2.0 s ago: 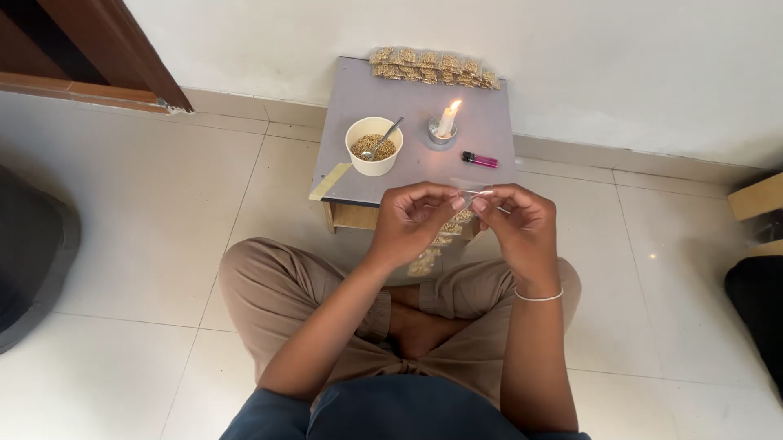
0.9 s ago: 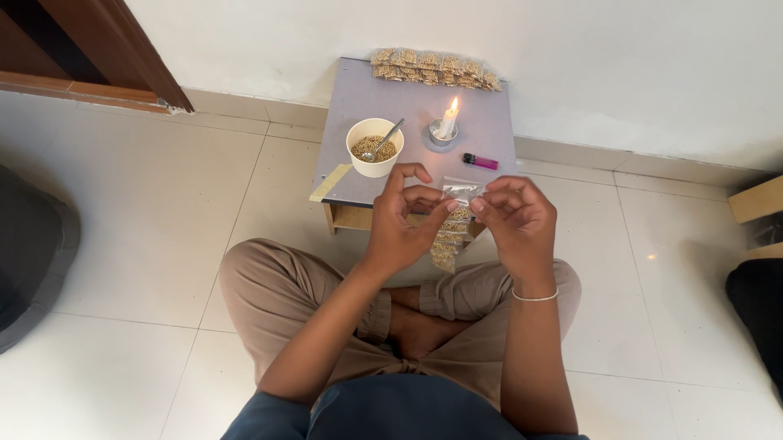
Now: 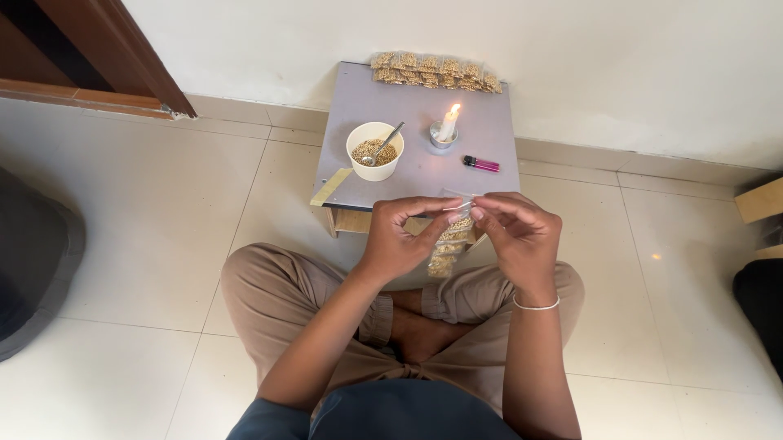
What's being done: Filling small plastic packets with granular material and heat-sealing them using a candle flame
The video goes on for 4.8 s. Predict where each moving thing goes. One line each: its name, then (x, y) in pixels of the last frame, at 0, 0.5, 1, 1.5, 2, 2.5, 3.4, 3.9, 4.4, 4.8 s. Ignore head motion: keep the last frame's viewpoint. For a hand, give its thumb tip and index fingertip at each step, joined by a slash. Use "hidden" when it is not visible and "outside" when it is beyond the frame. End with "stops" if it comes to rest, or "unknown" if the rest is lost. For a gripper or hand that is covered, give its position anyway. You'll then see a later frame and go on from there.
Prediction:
clear plastic strip of grain-filled packets: (454, 237) (451, 244) (454, 248) (450, 243) (459, 210) (455, 211) (455, 206) (459, 209) (461, 211) (448, 218)
left hand: (458, 215)/(462, 199) (462, 216)/(468, 204) (454, 217)/(465, 201) (455, 210)/(462, 204) (467, 190)/(469, 181) (458, 184)/(460, 177) (470, 178)/(470, 169) (447, 220)/(449, 214) (473, 197)/(468, 163) (468, 174)/(469, 167)
right hand: (470, 213)/(475, 199) (467, 219)/(477, 204) (472, 219)/(472, 213) (472, 207)/(474, 204) (471, 200)/(475, 193) (475, 183)/(475, 177) (466, 186)/(469, 171) (483, 178)/(484, 173) (478, 186)/(479, 181) (472, 183)/(473, 179)

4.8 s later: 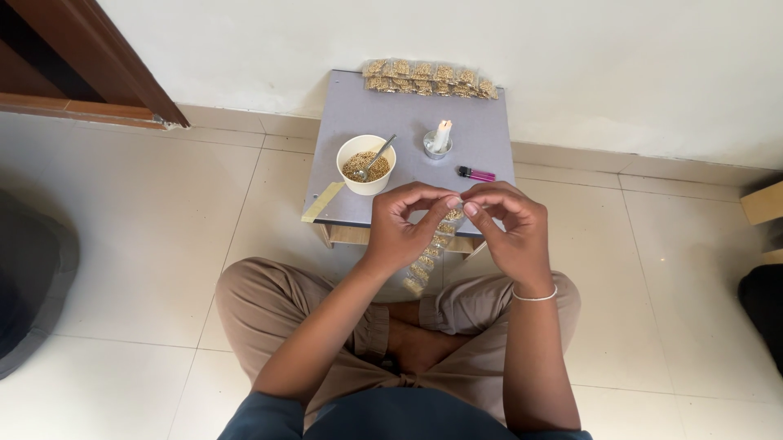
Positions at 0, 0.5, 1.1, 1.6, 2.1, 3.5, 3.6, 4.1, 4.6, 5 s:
clear plastic strip of grain-filled packets: (438, 243) (443, 230) (434, 237) (428, 239) (433, 236) (437, 230) (436, 230) (437, 241) (436, 224) (440, 215)
left hand: (457, 199)/(458, 192) (456, 201)/(455, 192) (435, 196)/(436, 190) (440, 198)/(439, 192) (446, 202)/(445, 188) (445, 200)/(445, 189) (443, 197)/(442, 189) (445, 201)/(443, 191) (440, 192)/(441, 182) (440, 183)/(440, 174)
right hand: (463, 206)/(464, 202) (465, 196)/(464, 197) (480, 203)/(463, 194) (458, 219)/(462, 204) (458, 207)/(462, 199) (466, 201)/(467, 196) (464, 202)/(465, 197) (463, 204)/(463, 201) (459, 198)/(459, 193) (461, 189)/(459, 188)

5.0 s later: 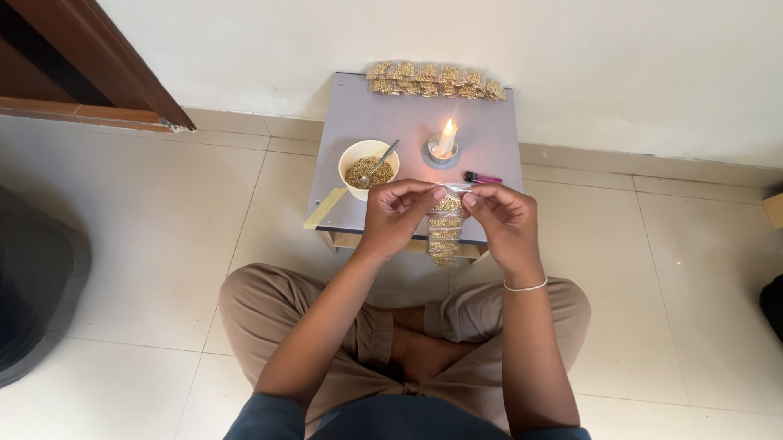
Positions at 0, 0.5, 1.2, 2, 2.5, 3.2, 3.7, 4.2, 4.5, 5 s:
clear plastic strip of grain-filled packets: (444, 225) (438, 208) (451, 197) (448, 198) (452, 194) (447, 189) (446, 190) (450, 192) (454, 194) (471, 192)
left hand: (444, 192)/(444, 184) (443, 177)/(442, 172) (460, 166)/(461, 159) (451, 161)/(451, 154) (451, 162)/(450, 156) (437, 147)/(437, 154) (430, 144)/(434, 149) (438, 140)/(442, 147) (446, 139)/(450, 147) (475, 143)/(476, 151)
right hand: (465, 199)/(463, 197) (464, 182)/(465, 178) (462, 171)/(464, 165) (465, 173)/(467, 167) (470, 167)/(470, 164) (457, 151)/(457, 154) (453, 145)/(453, 150) (461, 143)/(460, 146) (470, 147)/(468, 150) (489, 151)/(488, 153)

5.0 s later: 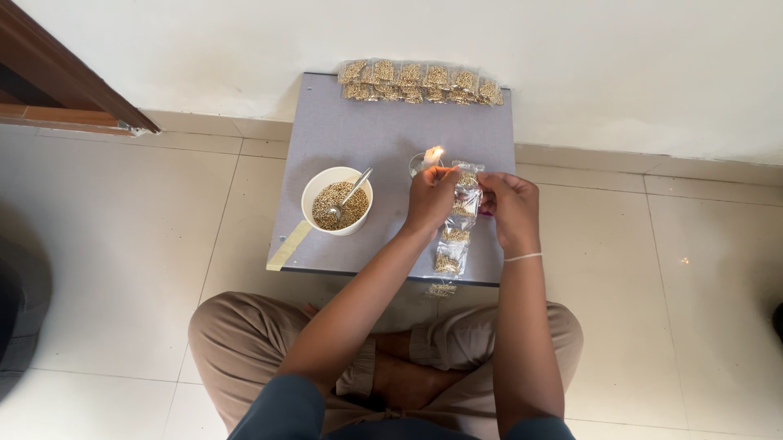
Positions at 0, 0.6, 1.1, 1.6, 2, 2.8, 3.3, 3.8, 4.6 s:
clear plastic strip of grain-filled packets: (458, 226) (462, 271) (455, 296) (449, 340) (441, 319) (441, 359) (434, 388) (433, 363) (439, 339)
left hand: (463, 171)/(464, 179) (467, 241)/(467, 230) (475, 301)/(473, 268) (474, 302)/(473, 294) (457, 284)/(454, 274) (460, 344)/(450, 282) (450, 382)/(453, 318) (452, 413)/(450, 315) (440, 330)/(441, 314)
right hand: (480, 178)/(479, 180) (486, 240)/(487, 235) (485, 278)/(489, 273) (475, 295)/(485, 275) (478, 285)/(486, 269) (514, 295)/(497, 311) (504, 341)/(499, 336) (483, 310)/(485, 309) (469, 308)/(476, 295)

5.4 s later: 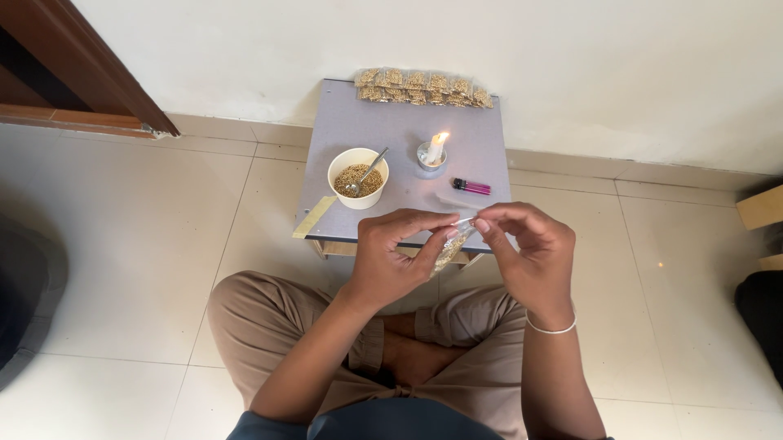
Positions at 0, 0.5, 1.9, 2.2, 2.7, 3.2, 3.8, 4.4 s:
clear plastic strip of grain-filled packets: (453, 244) (447, 248) (445, 214) (441, 214) (438, 210) (444, 204) (442, 211) (436, 212)
left hand: (453, 227)/(461, 213) (442, 229)/(451, 218) (450, 190)/(448, 182) (440, 176)/(440, 172) (447, 176)/(440, 163) (462, 221)/(438, 228) (449, 198)/(421, 160) (447, 179)/(445, 168)
right hand: (479, 221)/(483, 215) (466, 233)/(469, 221) (464, 193)/(463, 191) (460, 180)/(457, 180) (455, 172)/(454, 169) (464, 173)/(463, 171) (455, 181)/(454, 178) (450, 188)/(451, 176)

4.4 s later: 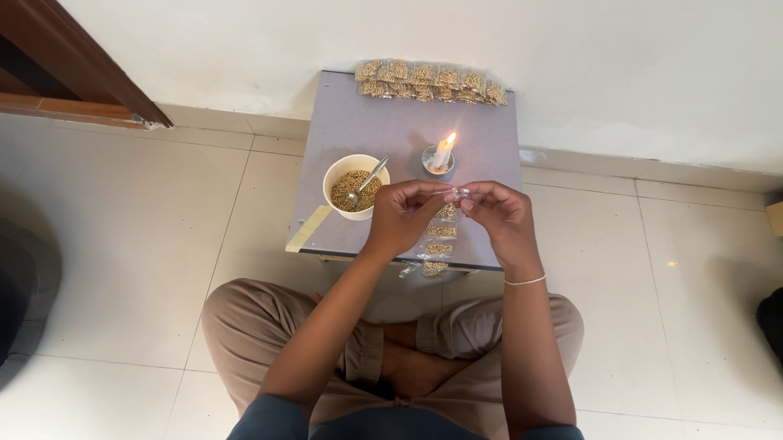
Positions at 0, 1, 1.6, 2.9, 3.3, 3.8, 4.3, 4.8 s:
clear plastic strip of grain-filled packets: (440, 231) (440, 223) (440, 214) (453, 213) stops
left hand: (454, 196)/(452, 183) (435, 178)/(435, 179) (428, 159)/(429, 166) (451, 151)/(452, 162) (451, 152)/(454, 165) (430, 150)/(434, 163) (449, 151)/(453, 163) (433, 149)/(437, 162)
right hand: (457, 204)/(459, 190) (459, 182)/(455, 182) (453, 164)/(450, 166) (472, 156)/(470, 160) (472, 155)/(470, 162) (452, 152)/(449, 154) (470, 154)/(468, 159) (455, 151)/(451, 155)

